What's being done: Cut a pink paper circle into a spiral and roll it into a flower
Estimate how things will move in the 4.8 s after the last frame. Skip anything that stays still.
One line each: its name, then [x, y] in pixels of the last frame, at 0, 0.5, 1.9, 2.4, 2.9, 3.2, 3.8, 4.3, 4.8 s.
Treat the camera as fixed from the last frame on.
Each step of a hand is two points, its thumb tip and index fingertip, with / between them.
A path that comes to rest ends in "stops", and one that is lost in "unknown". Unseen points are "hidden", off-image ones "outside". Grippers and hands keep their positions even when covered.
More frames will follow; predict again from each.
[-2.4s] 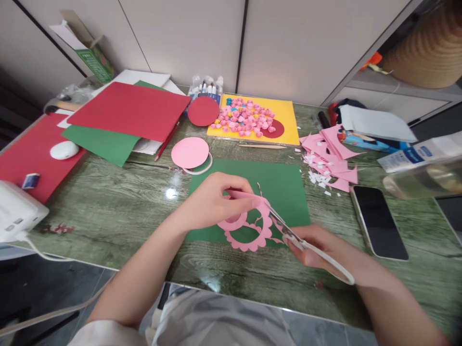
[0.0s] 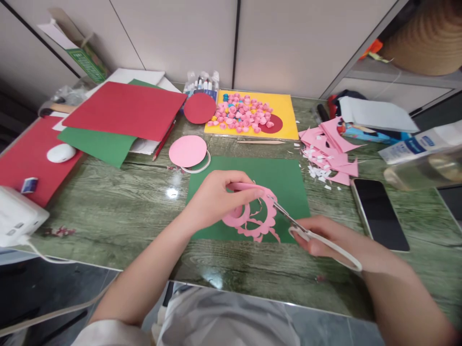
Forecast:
pink scalloped paper spiral: [251, 210] [266, 208] [270, 204] [259, 202] [246, 207] [247, 212] [241, 214] [238, 225] [234, 232]
white-handled scissors: [303, 232] [300, 229] [304, 228] [303, 228] [301, 236] [302, 239] [301, 242] [298, 248] [299, 254]
left hand: [264, 191]/[254, 200] [269, 185]/[259, 197] [267, 188]/[257, 199] [259, 183]/[247, 195] [250, 194]/[244, 202] [248, 198]/[243, 207] [245, 202]/[238, 210] [241, 215]/[234, 221] [235, 225]/[229, 231]
right hand: [304, 252]/[313, 251] [298, 233]/[297, 249] [302, 235]/[300, 246] [306, 242]/[309, 248] [304, 254]/[315, 256] [305, 259]/[315, 259] [298, 260]/[311, 263] [296, 271]/[317, 266] [296, 280]/[319, 268]

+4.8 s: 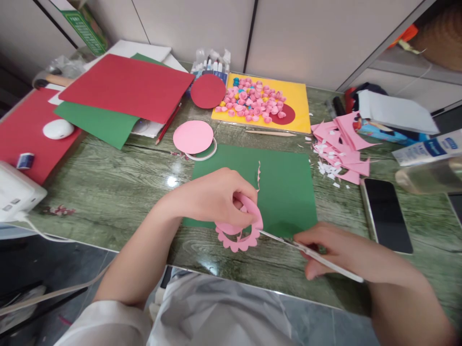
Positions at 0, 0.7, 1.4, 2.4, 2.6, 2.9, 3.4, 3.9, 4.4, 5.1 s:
pink scalloped paper spiral: [242, 223] [262, 202] [285, 206] [282, 202] [280, 202] [278, 202] [265, 195] [256, 196] [252, 202] [249, 213]
white-handled scissors: [303, 249] [311, 231] [316, 227] [311, 224] [310, 224] [310, 223] [307, 223] [305, 224] [305, 229] [307, 237]
left hand: [243, 216]/[237, 221] [272, 186]/[260, 195] [281, 186]/[270, 195] [278, 185]/[267, 194] [279, 184]/[266, 194] [280, 182]/[266, 192] [270, 176]/[260, 184] [264, 179]/[254, 188] [264, 187]/[255, 195] [256, 203]/[251, 209]
right hand: [299, 273]/[323, 264] [318, 250]/[317, 250] [319, 230]/[309, 247] [308, 229]/[306, 244] [311, 231]/[308, 244] [311, 232]/[308, 244] [305, 231]/[309, 240] [307, 241]/[310, 242] [309, 243]/[311, 246] [299, 258]/[321, 254]

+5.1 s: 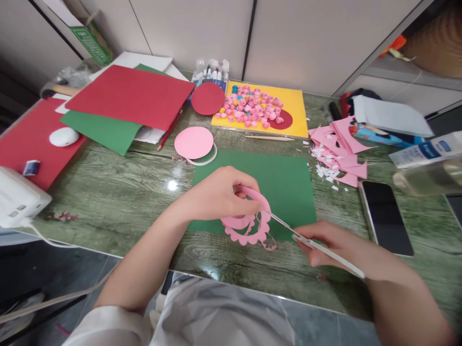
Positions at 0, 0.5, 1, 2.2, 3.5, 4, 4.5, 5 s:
pink scalloped paper spiral: [248, 216] [243, 229] [241, 229] [275, 206] [284, 206] [283, 205] [276, 202] [265, 199]
white-handled scissors: [306, 240] [304, 249] hidden [310, 228] [309, 231] [310, 231] [307, 227] [305, 225]
left hand: [256, 207]/[251, 212] [250, 220]/[249, 228] [251, 222]/[246, 228] [284, 187]/[273, 196] [280, 188]/[269, 200] [279, 188]/[269, 199] [279, 185]/[265, 196] [273, 177]/[258, 190]

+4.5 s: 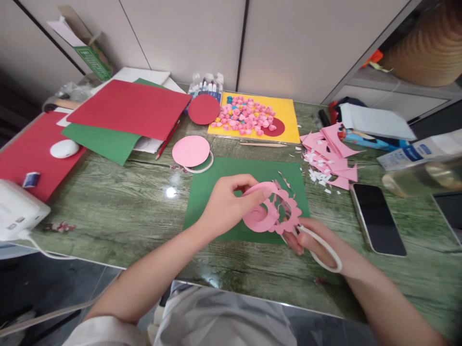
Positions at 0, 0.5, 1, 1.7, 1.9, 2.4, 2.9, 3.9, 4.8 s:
pink scalloped paper spiral: [269, 208] [258, 205] [246, 208] [245, 215] [243, 217] [241, 224] [238, 230] [272, 214] [272, 213]
white-handled scissors: [300, 231] [298, 229] [297, 236] [296, 239] [296, 241] [297, 247] [296, 252] [302, 233] [300, 231]
left hand: [271, 192]/[258, 202] [265, 184]/[251, 196] [259, 191]/[246, 201] [258, 199]/[245, 208] [255, 203]/[246, 209] [248, 213]/[244, 219] [248, 224]/[240, 228] [276, 196]/[263, 207] [273, 195]/[263, 208]
right hand: [301, 237]/[300, 249] [299, 239]/[302, 248] [301, 253]/[304, 255] [299, 254]/[303, 258] [298, 259]/[299, 263] [291, 271]/[313, 263] [291, 273]/[312, 269] [306, 240]/[300, 251] [300, 235]/[298, 249]

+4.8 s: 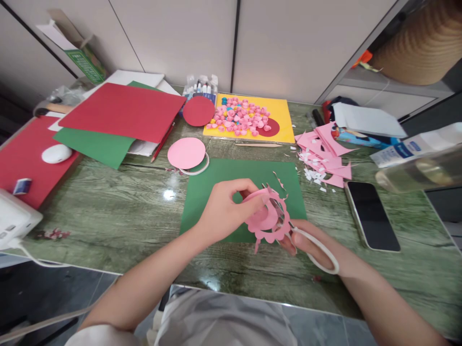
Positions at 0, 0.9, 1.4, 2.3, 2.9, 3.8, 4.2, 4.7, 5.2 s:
pink scalloped paper spiral: [266, 213] [261, 211] [253, 205] [240, 211] [239, 217] [243, 214] [260, 213] [263, 217] [271, 219]
white-handled scissors: [295, 231] [296, 229] [294, 229] [296, 237] [296, 241] [297, 239] [300, 234] stops
left hand: [267, 196]/[258, 208] [265, 191]/[252, 202] [260, 187]/[247, 199] [253, 195]/[238, 206] [249, 204]/[240, 213] [254, 202]/[244, 212] [271, 196]/[259, 206] [271, 196]/[255, 211] [272, 198]/[253, 213]
right hand: [295, 235]/[294, 249] [295, 235]/[296, 248] [293, 238]/[299, 248] [297, 254]/[304, 258] [291, 258]/[307, 258] [298, 258]/[305, 255] [310, 246]/[298, 252] [305, 241]/[296, 254] [301, 239]/[296, 252]

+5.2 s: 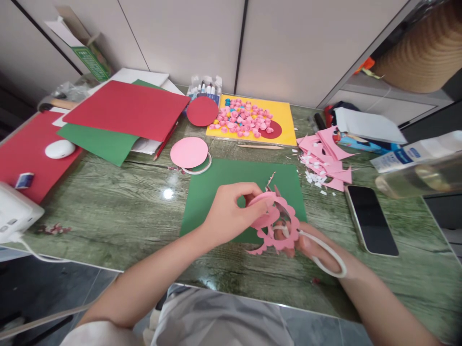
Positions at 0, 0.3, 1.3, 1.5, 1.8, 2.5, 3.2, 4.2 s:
pink scalloped paper spiral: [273, 220] [275, 220] [271, 217] [269, 216] [265, 210] [255, 204] [245, 206] [242, 214]
left hand: [274, 199]/[256, 213] [273, 201]/[262, 213] [270, 198]/[259, 209] [270, 198]/[258, 209] [268, 193]/[258, 204] [261, 186]/[250, 197] [257, 191]/[240, 199] [252, 206]/[244, 211]
right hand: [303, 240]/[297, 254] [301, 238]/[297, 252] [296, 239]/[294, 254] [297, 239]/[295, 253] [297, 237]/[297, 251] [297, 241]/[298, 252] [298, 255]/[306, 256] [298, 261]/[307, 265]

